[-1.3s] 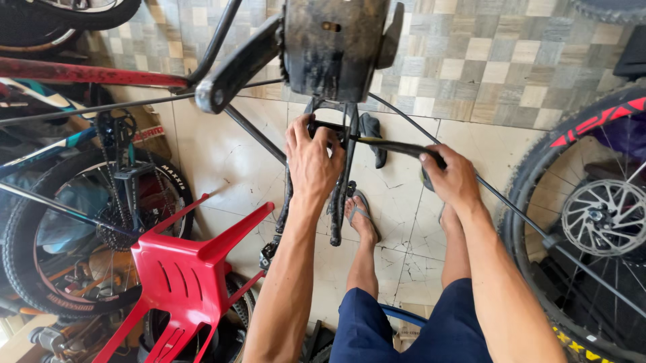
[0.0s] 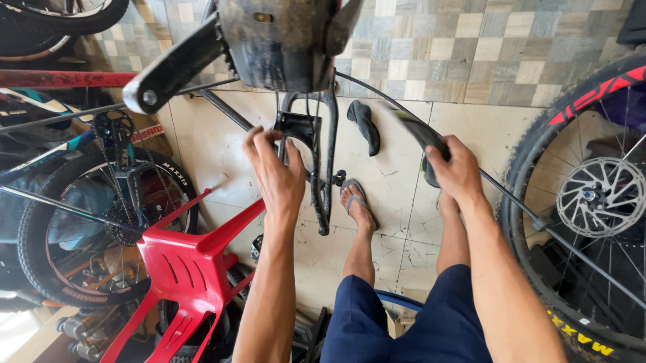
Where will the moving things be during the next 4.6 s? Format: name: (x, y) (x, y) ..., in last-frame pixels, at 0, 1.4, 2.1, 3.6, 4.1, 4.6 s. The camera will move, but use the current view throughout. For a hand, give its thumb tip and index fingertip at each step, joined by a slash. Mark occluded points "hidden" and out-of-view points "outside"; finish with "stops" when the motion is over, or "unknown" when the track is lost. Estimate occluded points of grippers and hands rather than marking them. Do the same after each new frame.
grey and green cleaning cloth: (424, 136) (361, 132) (309, 122) (299, 146) (293, 141) (191, 192)
red and black e-bike frame: (288, 55) (313, 56) (317, 63) (325, 57) stops
left hand: (287, 142)/(277, 135) (250, 132)/(254, 124) (290, 117)/(295, 108) (273, 142)/(278, 130) (266, 147)/(276, 136) (225, 211)/(237, 178)
right hand: (428, 148)/(437, 143) (313, 128)/(320, 123) (310, 126)/(313, 119) (289, 145)/(296, 138) (272, 147)/(281, 145) (218, 200)/(216, 186)

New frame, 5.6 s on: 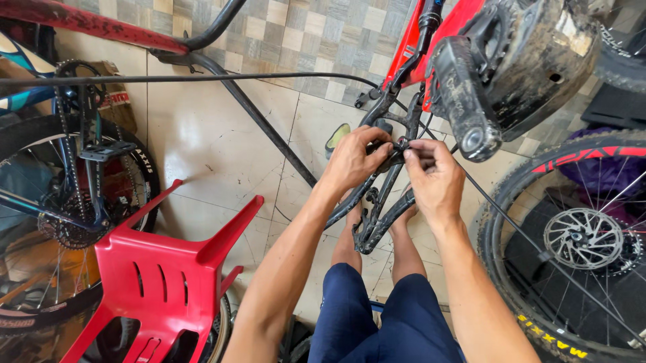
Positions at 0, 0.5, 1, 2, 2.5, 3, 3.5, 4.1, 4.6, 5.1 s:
grey and green cleaning cloth: (345, 138) (345, 129) (354, 120) (381, 133) (404, 147) (412, 152) (418, 157) (416, 148) (408, 142) (305, 136)
left hand: (390, 146)/(388, 140) (390, 139)/(389, 134) (394, 136)/(393, 129) (363, 132)/(355, 113) (382, 164)/(386, 92) (375, 164)/(370, 124) (378, 163)/(383, 104) (391, 126)/(371, 129) (369, 120)/(370, 133) (266, 157)/(280, 144)
right hand: (409, 152)/(413, 145) (421, 157)/(427, 145) (409, 147)/(415, 140) (426, 175)/(432, 168) (424, 173)/(432, 166) (446, 197)/(452, 188) (448, 209)/(457, 199) (442, 181)/(453, 160) (442, 163)/(447, 154) (418, 169)/(422, 150)

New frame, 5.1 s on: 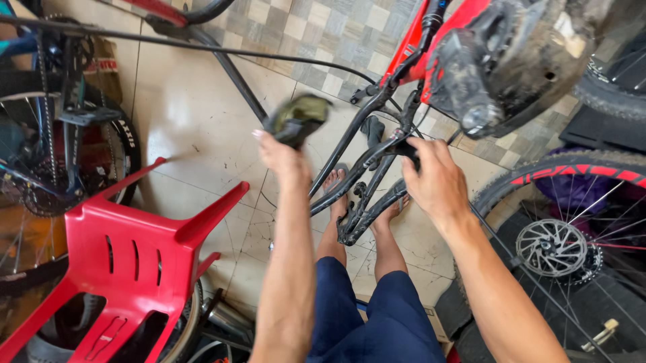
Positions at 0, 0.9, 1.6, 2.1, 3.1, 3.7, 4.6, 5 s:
grey and green cleaning cloth: (298, 119) (296, 199) (368, 112) (362, 122) (378, 146) (369, 149) (311, 147) (279, 111)
red and black e-bike frame: (454, 86) (434, 75) (441, 85) (441, 87) (453, 82) (453, 77) (446, 86) (435, 80)
left hand: (255, 135)/(271, 125) (237, 196)/(253, 203) (390, 161)/(389, 138) (390, 162)/(381, 142) (411, 169)/(415, 146) (416, 150)/(414, 153) (264, 137)/(274, 129) (275, 126)/(286, 122)
right hand: (405, 161)/(411, 142) (352, 207)/(354, 196) (396, 192)/(409, 181) (397, 191)/(405, 181) (388, 183)/(409, 169) (393, 185)/(406, 171) (396, 183)/(404, 174) (392, 193)/(404, 182)

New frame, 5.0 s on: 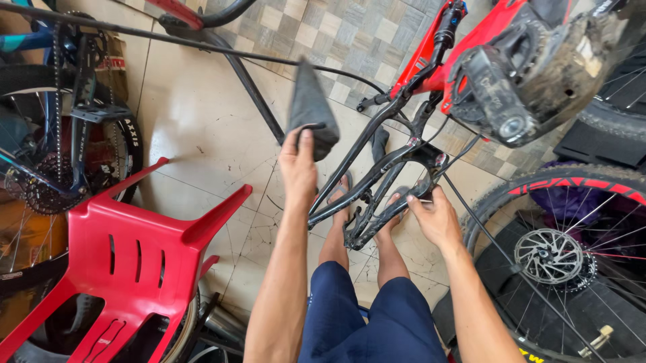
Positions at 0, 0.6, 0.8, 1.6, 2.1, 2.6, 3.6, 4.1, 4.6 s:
grey and green cleaning cloth: (311, 116) (379, 117) (386, 120) (359, 132) (433, 222) (412, 155) (410, 178) (434, 171) (460, 222)
red and black e-bike frame: (459, 96) (462, 98) (469, 101) (487, 101) (499, 99) (464, 102) (469, 101) (467, 101) (463, 102)
left hand: (307, 130)/(316, 127) (412, 131)/(417, 129) (424, 144)/(425, 141) (349, 112)/(351, 128) (390, 181)/(379, 164) (384, 165)/(373, 164) (379, 168)/(370, 164) (381, 172)/(372, 164) (405, 205)/(394, 178)
right hand: (409, 198)/(419, 188) (407, 199)/(417, 187) (410, 195)/(417, 185) (417, 202)/(425, 192) (457, 230)/(451, 234) (403, 173)/(411, 161) (416, 181)/(412, 156) (449, 207)/(448, 175) (466, 224)/(475, 206)

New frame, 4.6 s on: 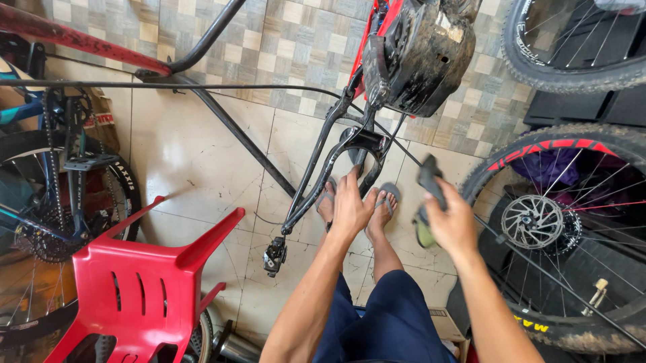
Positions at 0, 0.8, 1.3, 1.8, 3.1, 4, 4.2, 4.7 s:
grey and green cleaning cloth: (428, 197) (391, 190) (485, 312) outside outside stops
left hand: (373, 190)/(358, 167) (371, 195)/(365, 179) (487, 285)/(485, 290) outside outside outside outside outside
right hand: (427, 195)/(433, 178) (393, 182)/(392, 176) (526, 361)/(539, 334) outside outside outside outside outside

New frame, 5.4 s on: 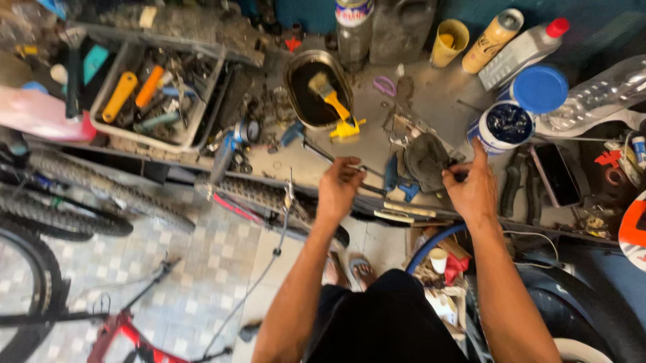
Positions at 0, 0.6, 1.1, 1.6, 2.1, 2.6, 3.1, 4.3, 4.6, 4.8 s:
grey and green cleaning cloth: (426, 161) (386, 175) (397, 161) (399, 138) (399, 145) (402, 139) (387, 128) (393, 141) (403, 144) (404, 148)
small metal pivot part: (355, 169) hidden hidden hidden (382, 138) (387, 134) hidden hidden (388, 134) (373, 141)
left hand: (362, 178)/(359, 168) (376, 163)/(381, 156) (386, 150)/(386, 142) (380, 136)/(380, 134) (381, 138)/(385, 130) (385, 133)/(386, 126) (389, 134)/(383, 123) (392, 139)/(390, 122) (393, 133)/(389, 125) (386, 136)/(379, 130)
right hand: (447, 173)/(479, 138) (393, 163)/(413, 122) (403, 152)/(412, 117) (405, 146)/(428, 95) (404, 121)/(419, 97) (409, 120)/(420, 87) (409, 126)/(422, 81) (400, 131)/(414, 88) (411, 129)/(414, 90) (415, 129)/(416, 92)

